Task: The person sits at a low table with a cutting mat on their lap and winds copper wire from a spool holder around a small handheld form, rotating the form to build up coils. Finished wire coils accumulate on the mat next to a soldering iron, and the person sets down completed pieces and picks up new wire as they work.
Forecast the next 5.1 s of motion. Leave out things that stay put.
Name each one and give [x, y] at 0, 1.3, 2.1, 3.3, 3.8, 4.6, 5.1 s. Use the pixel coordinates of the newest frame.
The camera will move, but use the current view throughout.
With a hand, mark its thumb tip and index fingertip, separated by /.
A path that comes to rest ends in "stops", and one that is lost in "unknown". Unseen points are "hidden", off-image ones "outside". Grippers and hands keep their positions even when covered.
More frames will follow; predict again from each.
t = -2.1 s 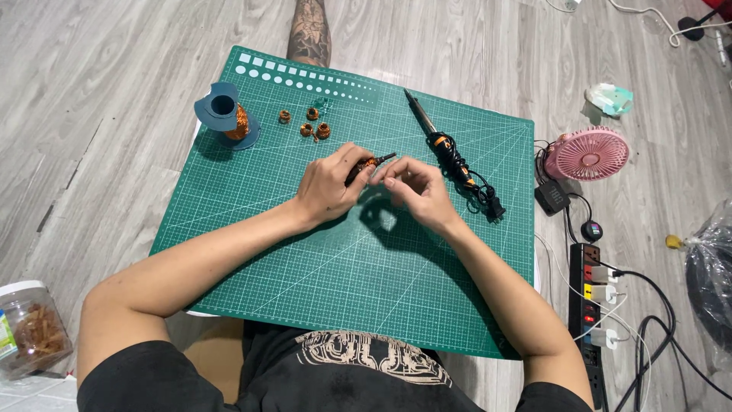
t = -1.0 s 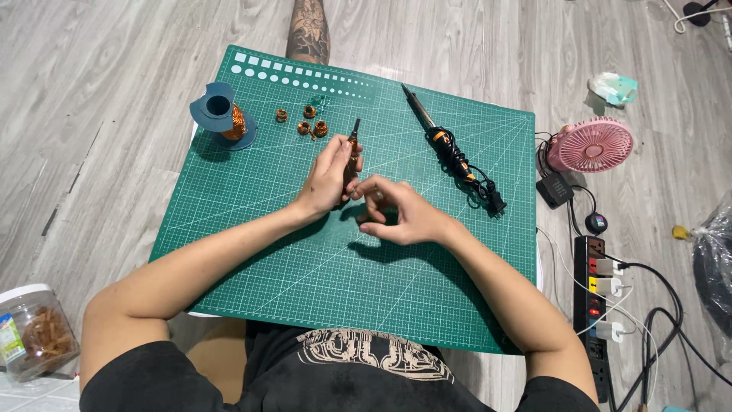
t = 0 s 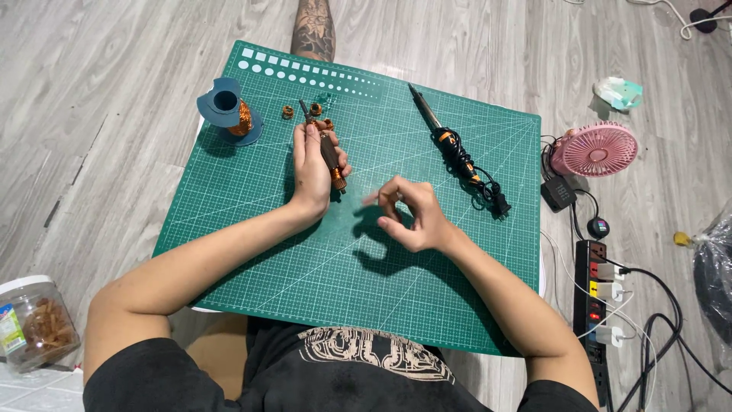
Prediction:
dark-handled screwdriver wound with copper wire: [328, 152] [357, 146] [376, 188] [374, 183] [365, 162] [375, 181] [377, 184]
left hand: [307, 126]/[321, 126] [367, 144]/[373, 138] [389, 192]/[389, 180] [387, 188]/[383, 175] [379, 165]/[371, 154] [372, 190]/[379, 173] [374, 188]/[393, 173]
right hand: [373, 217]/[376, 205] [422, 148]/[427, 150] [419, 161]/[415, 172] [410, 171]/[398, 161] [399, 183]/[386, 184] [412, 160]/[391, 155] [418, 154]/[397, 151]

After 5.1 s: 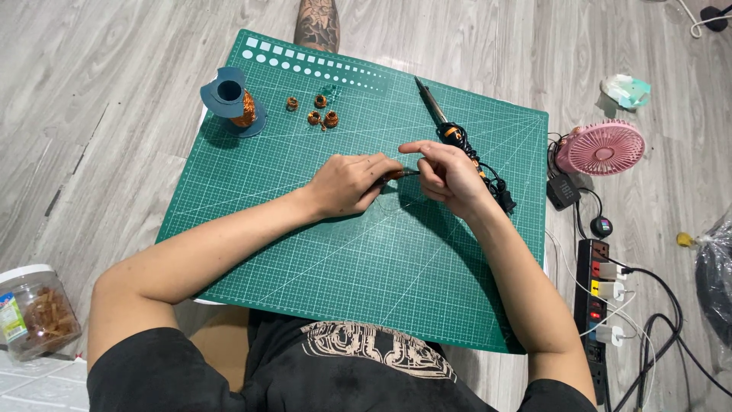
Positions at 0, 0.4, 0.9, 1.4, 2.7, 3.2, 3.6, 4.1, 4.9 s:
dark-handled screwdriver wound with copper wire: [383, 177] [384, 176] [374, 162] [381, 173] [382, 176] [375, 163] [381, 176] [386, 182] [381, 172]
left hand: [380, 181]/[400, 167] [379, 180]/[396, 168] [378, 169]/[387, 150] [380, 181]/[387, 165] [383, 181]/[393, 166] [377, 174]/[384, 152] [381, 181]/[386, 169] [386, 182]/[398, 174] [387, 180]/[391, 163]
right hand: [425, 147]/[403, 145] [421, 152]/[409, 145] [405, 181]/[394, 176] [402, 169]/[389, 168] [422, 150]/[407, 138] [397, 172]/[383, 174] [404, 167]/[394, 171] [412, 161]/[406, 167] [407, 167]/[403, 157]

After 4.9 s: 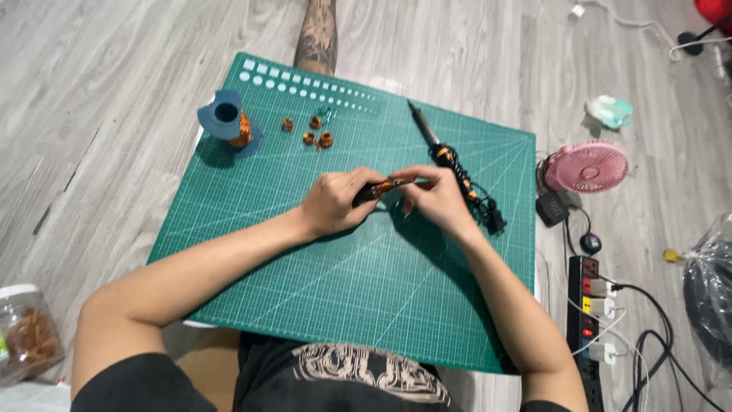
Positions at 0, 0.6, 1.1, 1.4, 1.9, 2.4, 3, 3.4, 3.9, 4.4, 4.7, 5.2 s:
dark-handled screwdriver wound with copper wire: [373, 191] [371, 195] [372, 202] [376, 205] [372, 206] [359, 182] [357, 183] [358, 186] [359, 186] [359, 196] [357, 194] [360, 207]
left hand: [378, 198]/[382, 183] [372, 203]/[379, 188] [375, 211]/[380, 194] [377, 212]/[387, 199] [379, 213]/[384, 197] [372, 189]/[366, 172] [373, 183]/[362, 176] [376, 186]/[364, 179] [375, 187]/[365, 179] [377, 200]/[368, 194] [375, 198]/[369, 195] [378, 211]/[372, 211]
right hand: [398, 185]/[394, 176] [385, 206]/[382, 200] [389, 190]/[397, 185] [391, 195]/[396, 189] [392, 194]/[391, 187] [383, 201]/[376, 187] [386, 188]/[389, 177] [392, 177]/[393, 169] [398, 176]/[391, 174] [404, 197]/[397, 193] [400, 196]/[388, 186] [390, 203]/[384, 197]

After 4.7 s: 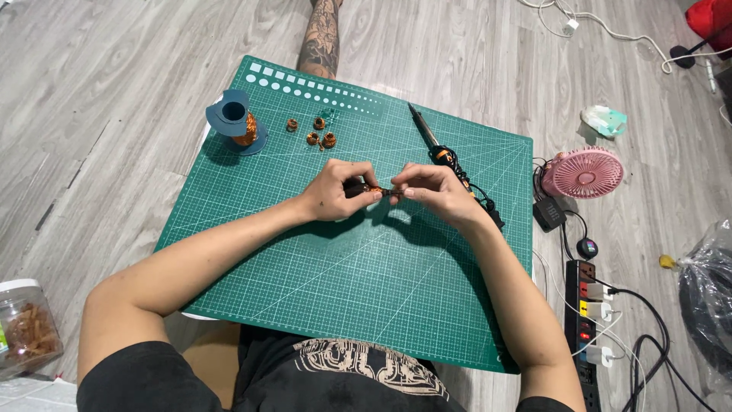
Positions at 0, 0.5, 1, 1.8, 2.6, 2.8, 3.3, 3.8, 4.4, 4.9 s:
dark-handled screwdriver wound with copper wire: [361, 189] [364, 202] [366, 205] [369, 211] [369, 212] [369, 212] [367, 210] [369, 213] [370, 215] [370, 206]
left hand: [379, 194]/[373, 191] [382, 206]/[376, 206] [379, 213]/[376, 210] [379, 222]/[376, 208] [375, 224]/[374, 208] [374, 224]/[373, 208] [377, 222]/[373, 208] [376, 222]/[376, 208] [376, 224]/[379, 201] [379, 215]/[381, 201]
right hand: [403, 192]/[392, 182] [393, 200]/[387, 193] [386, 205]/[387, 209] [402, 209]/[397, 215] [383, 218]/[382, 217] [377, 217]/[378, 216] [380, 208]/[382, 207] [390, 206]/[387, 203] [389, 211]/[388, 212] [392, 193]/[388, 190]

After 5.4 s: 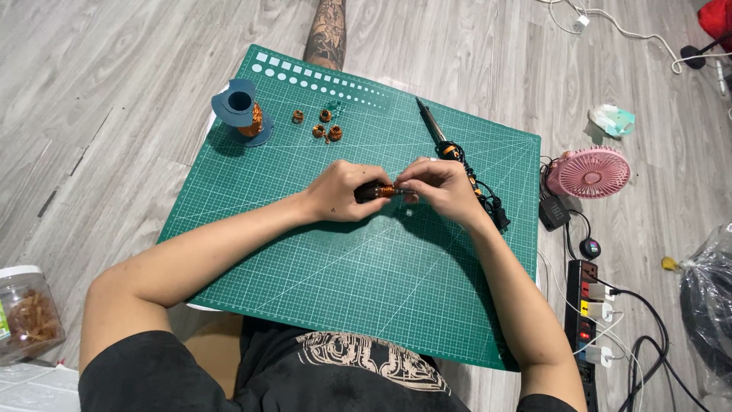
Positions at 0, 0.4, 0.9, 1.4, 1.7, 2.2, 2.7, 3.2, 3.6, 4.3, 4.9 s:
dark-handled screwdriver wound with copper wire: [374, 191] [374, 181] [370, 173] [367, 166] [364, 158] [367, 164] [374, 179] [372, 174] [374, 183] [373, 171] [376, 179]
left hand: [386, 198]/[389, 187] [391, 188]/[387, 173] [389, 181]/[384, 164] [389, 176]/[383, 159] [385, 167]/[379, 155] [384, 171]/[382, 161] [388, 191]/[390, 176] [387, 187]/[389, 173] [389, 196]/[395, 181] [384, 180]/[388, 162] [382, 186]/[386, 168]
right hand: [403, 184]/[401, 180] [413, 171]/[410, 158] [418, 170]/[421, 151] [416, 177]/[407, 161] [414, 180]/[418, 173] [401, 176]/[393, 164] [390, 193]/[392, 168] [394, 189]/[389, 172] [397, 194]/[392, 181] [395, 184]/[394, 178] [392, 179]/[395, 183]

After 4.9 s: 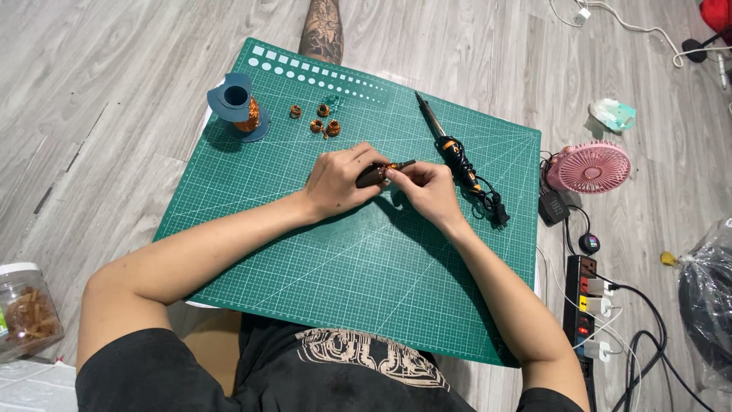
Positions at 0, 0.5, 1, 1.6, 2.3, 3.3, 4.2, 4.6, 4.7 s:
dark-handled screwdriver wound with copper wire: [375, 174] [375, 174] [375, 179] [382, 172] [385, 180] [388, 203] stops
left hand: [381, 181]/[385, 163] [383, 182]/[385, 163] [381, 190]/[394, 163] [384, 177]/[400, 153] [383, 175]/[396, 172] [398, 210]/[405, 216] [397, 204]/[405, 216] stops
right hand: [391, 174]/[394, 178] [391, 173]/[395, 181] [392, 176]/[394, 169] [391, 178]/[397, 159] [396, 175]/[395, 171] [391, 187]/[385, 149] [395, 187]/[394, 178] [399, 171]/[393, 173] [401, 170]/[390, 169]

